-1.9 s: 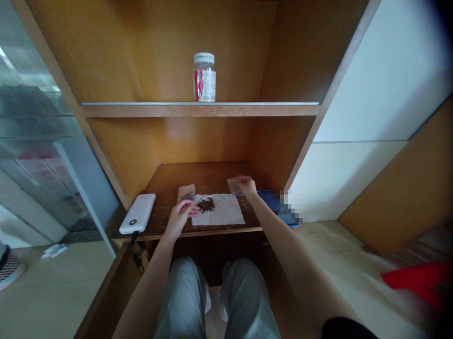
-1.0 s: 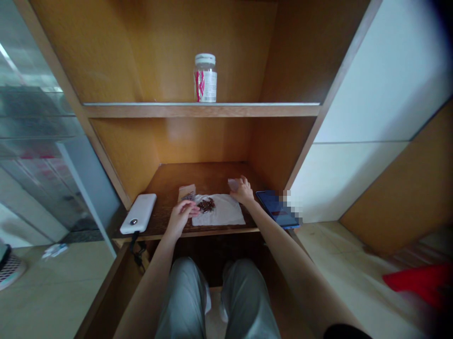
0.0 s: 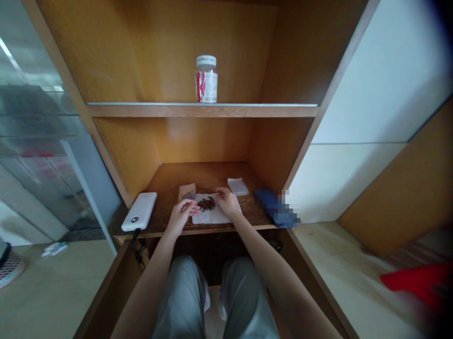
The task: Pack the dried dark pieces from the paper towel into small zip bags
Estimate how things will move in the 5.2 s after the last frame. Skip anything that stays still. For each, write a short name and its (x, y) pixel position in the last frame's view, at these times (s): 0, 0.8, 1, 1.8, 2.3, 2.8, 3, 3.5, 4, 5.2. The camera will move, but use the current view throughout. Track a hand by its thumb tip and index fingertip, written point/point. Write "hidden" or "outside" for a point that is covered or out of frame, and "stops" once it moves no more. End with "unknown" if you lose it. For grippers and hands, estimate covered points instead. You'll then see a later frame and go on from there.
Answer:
small clear zip bag: (188, 191) (188, 191) (188, 191) (188, 195) (192, 197) (191, 198) (194, 200) (193, 203) stops
right hand: (219, 194)/(216, 189) (218, 196)/(215, 193) (218, 196)/(215, 193) (218, 196)/(215, 193) (211, 196)/(206, 195) (204, 198)/(203, 199) (204, 200)/(202, 200) (196, 202)/(194, 206) (196, 203)/(193, 206) (195, 206)/(195, 207)

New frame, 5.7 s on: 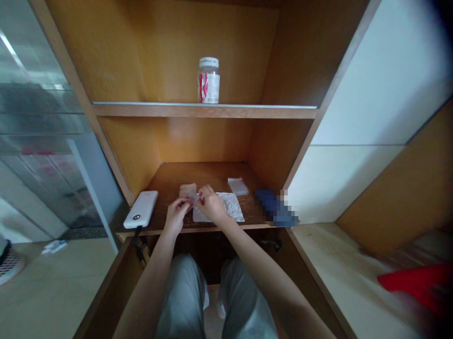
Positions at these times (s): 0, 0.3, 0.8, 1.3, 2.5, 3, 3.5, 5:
small clear zip bag: (194, 200) (193, 200) (192, 195) (187, 199) (198, 198) (204, 195) (197, 198) (200, 206)
left hand: (191, 203)/(191, 203) (192, 203)/(191, 203) (184, 201)/(182, 198) (191, 208)/(191, 191) (198, 205)/(196, 193) (207, 204)/(204, 191) (197, 204)/(194, 192) (197, 203)/(199, 201)
right hand: (200, 199)/(198, 197) (198, 200)/(194, 198) (201, 188)/(200, 188) (197, 194)/(196, 195) (221, 188)/(212, 187) (219, 187)/(210, 189) (216, 190)/(210, 192) (213, 194)/(209, 199)

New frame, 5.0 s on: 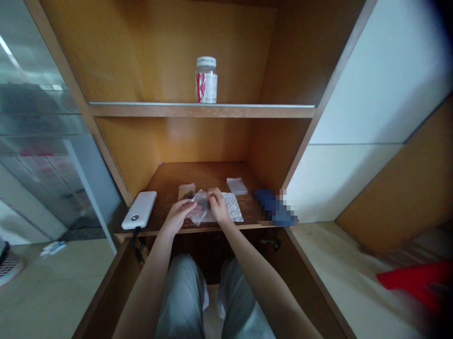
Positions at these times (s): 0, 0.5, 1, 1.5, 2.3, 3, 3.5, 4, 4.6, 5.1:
right hand: (211, 194)/(208, 199) (204, 199)/(202, 202) (202, 202)/(201, 204) (201, 202)/(200, 203) (203, 200)/(201, 204) (200, 203)/(198, 204) (200, 203)/(198, 204) (202, 199)/(201, 201) (204, 198)/(201, 199) (206, 195)/(202, 197)

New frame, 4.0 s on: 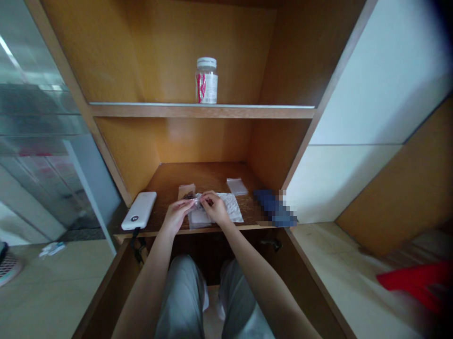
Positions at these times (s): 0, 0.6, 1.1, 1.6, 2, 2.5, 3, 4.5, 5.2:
small clear zip bag: (199, 212) (198, 210) (198, 208) (198, 196) (207, 184) (233, 182) stops
right hand: (202, 200)/(201, 201) (204, 198)/(201, 199) (206, 196)/(202, 198) (206, 197)/(203, 194) (214, 192)/(213, 185) (235, 180)/(237, 176) (238, 183)/(240, 179) (230, 189)/(233, 178) (229, 184)/(231, 175)

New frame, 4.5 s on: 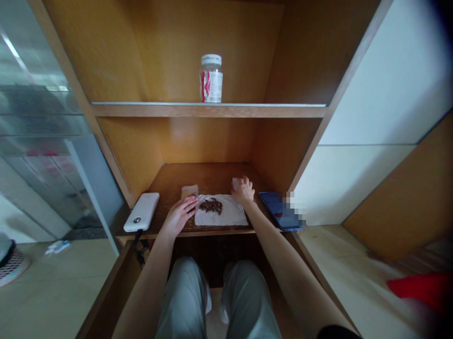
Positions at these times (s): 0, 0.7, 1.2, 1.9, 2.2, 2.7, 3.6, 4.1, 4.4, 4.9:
small clear zip bag: (190, 191) (190, 191) (190, 191) (191, 192) (192, 192) (193, 197) (194, 198) (195, 202) stops
left hand: (191, 203)/(193, 198) (190, 202)/(192, 198) (188, 200)/(187, 197) (195, 199)/(195, 196) (190, 190)/(190, 188) (185, 198)/(182, 198) (192, 202)/(184, 195) (196, 206)/(196, 203) stops
right hand: (234, 190)/(237, 179) (234, 185)/(235, 176) (224, 196)/(223, 190) (223, 197)/(221, 192) (224, 197)/(221, 192) (224, 196)/(221, 192) (208, 199)/(207, 200) (200, 202)/(200, 204) stops

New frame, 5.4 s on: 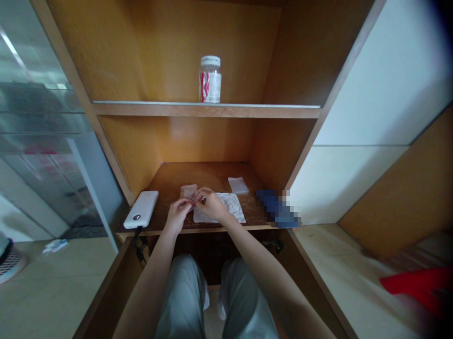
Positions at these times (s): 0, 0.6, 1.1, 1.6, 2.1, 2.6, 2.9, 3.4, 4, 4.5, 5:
small clear zip bag: (194, 202) (195, 199) (195, 194) (191, 197) (192, 197) (191, 198) (198, 198) (206, 196) (198, 198) stops
left hand: (193, 204)/(194, 204) (193, 203)/(192, 204) (184, 198)/(184, 198) (196, 207)/(194, 190) (195, 207)/(191, 192) (194, 204)/(191, 194) (199, 204)/(196, 194) (213, 202)/(210, 192) (200, 203)/(199, 193) (197, 204)/(195, 196) (198, 207)/(196, 195)
right hand: (198, 202)/(197, 205) (203, 200)/(196, 200) (203, 189)/(203, 189) (200, 194)/(200, 195) (204, 196)/(203, 196) (227, 186)/(221, 183) (227, 189)/(220, 185) (222, 188)/(214, 187) (224, 189)/(216, 186) (224, 191)/(216, 189) (209, 200)/(207, 201)

